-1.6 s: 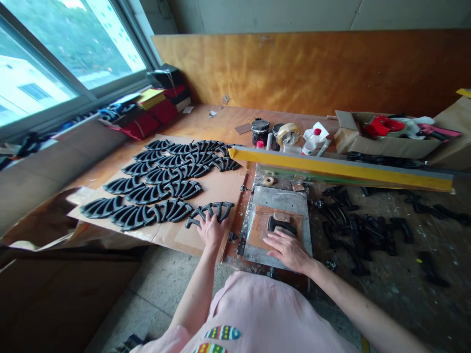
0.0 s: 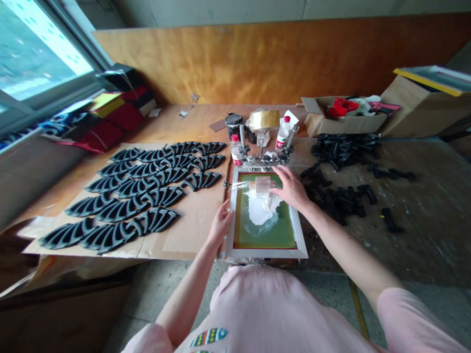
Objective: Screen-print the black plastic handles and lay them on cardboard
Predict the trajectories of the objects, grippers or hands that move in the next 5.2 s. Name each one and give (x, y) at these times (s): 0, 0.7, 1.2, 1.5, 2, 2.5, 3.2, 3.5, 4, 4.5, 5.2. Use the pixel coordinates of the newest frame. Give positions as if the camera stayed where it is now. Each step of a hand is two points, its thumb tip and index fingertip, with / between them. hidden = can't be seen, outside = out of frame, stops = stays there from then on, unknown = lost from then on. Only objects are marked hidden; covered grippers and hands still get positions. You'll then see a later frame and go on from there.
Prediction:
screen printing frame: (265, 211) (264, 210) (267, 209) (276, 150) (269, 154) (269, 154) (270, 192) (265, 212) (264, 211) (264, 210) (274, 150)
small squeegee: (263, 187) (262, 211) (263, 176) (263, 176) (263, 176) (263, 176) (263, 176) (263, 176) (267, 223) (262, 201) hidden
black plastic handle: hidden hidden hidden (268, 212) (232, 215) (206, 213) (208, 214) stops
black plastic handle: hidden hidden hidden hidden hidden (294, 207) hidden hidden hidden hidden (265, 210)
left hand: (235, 211)/(230, 202) (235, 211)/(233, 207) (226, 200)/(229, 198) (212, 155)/(223, 157) (234, 213)/(237, 222) (216, 210)/(210, 215) (212, 182)/(226, 184) (234, 213)/(230, 204) (235, 214)/(233, 208) (235, 212)/(232, 205) (241, 192)/(247, 197)
right hand: (274, 187)/(274, 170) (267, 215)/(264, 216) (279, 166)/(281, 155) (275, 207)/(282, 207) (274, 215)/(269, 217) (297, 208)/(288, 200) (266, 224)/(262, 220) (286, 184)/(284, 175) (270, 222)/(265, 223) (261, 209)/(257, 201) (268, 212)/(272, 213)

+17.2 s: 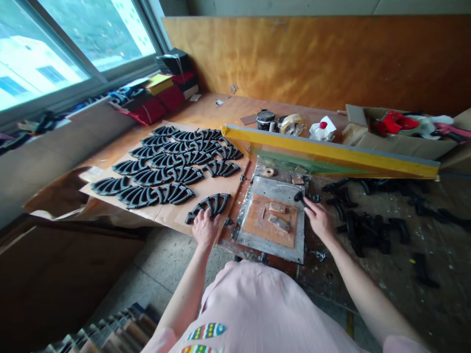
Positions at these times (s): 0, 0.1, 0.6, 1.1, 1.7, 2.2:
screen printing frame: (313, 158) (313, 158) (313, 158) (313, 158) (308, 156) (274, 213)
black plastic handle: (224, 202) (224, 202) (227, 201) (227, 188) stops
black plastic handle: (217, 202) (217, 202) (219, 201) (221, 186) stops
black plastic handle: (210, 204) (209, 204) (211, 200) (215, 184) stops
black plastic handle: (202, 208) (202, 209) (201, 202) (208, 183) stops
black plastic handle: (194, 217) (194, 218) (191, 208) (199, 185) stops
black plastic handle: (303, 201) (283, 210) (274, 214) (274, 214) (275, 214) hidden
left hand: (216, 215)/(207, 210) (224, 214)/(213, 207) (224, 209)/(217, 204) (222, 197)/(218, 189) (235, 152)/(248, 152) (245, 207)/(243, 198)
right hand: (309, 209)/(306, 200) (292, 217)/(284, 208) (280, 219)/(270, 212) (270, 214)/(269, 204) (290, 220)/(285, 216) (284, 191)/(291, 175)

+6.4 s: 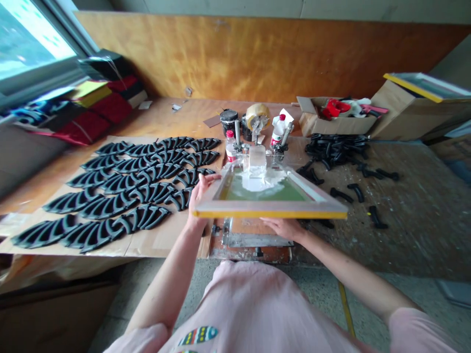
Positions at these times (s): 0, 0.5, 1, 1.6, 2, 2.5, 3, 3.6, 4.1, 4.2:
screen printing frame: (263, 190) (258, 207) (257, 207) (262, 203) (266, 148) (271, 146) (271, 146) (272, 145) (257, 208) (258, 207)
small squeegee: (257, 161) (254, 190) (256, 212) (257, 169) (257, 169) (257, 169) (257, 169) (257, 169) (257, 169) (256, 185)
black plastic handle: hidden hidden hidden hidden (258, 207) (205, 219) (191, 225) stops
black plastic handle: hidden hidden hidden hidden hidden (299, 194) (277, 203) (261, 207) hidden hidden
left hand: (205, 177)/(219, 181) (228, 211)/(224, 204) (228, 211)/(226, 206) (216, 191)/(222, 193) (218, 170)/(227, 173) (204, 218)/(208, 223) (196, 228)/(194, 234) (203, 154)/(217, 152) (227, 213)/(224, 205) (228, 213)/(225, 205)
right hand: (261, 226)/(256, 220) (257, 195)/(256, 188) (261, 213)/(256, 213) (283, 170)/(284, 166) (263, 208)/(268, 208) (291, 208)/(292, 205) (280, 205)/(274, 200) (249, 230)/(244, 215) (269, 184)/(271, 170) (259, 191)/(258, 178)

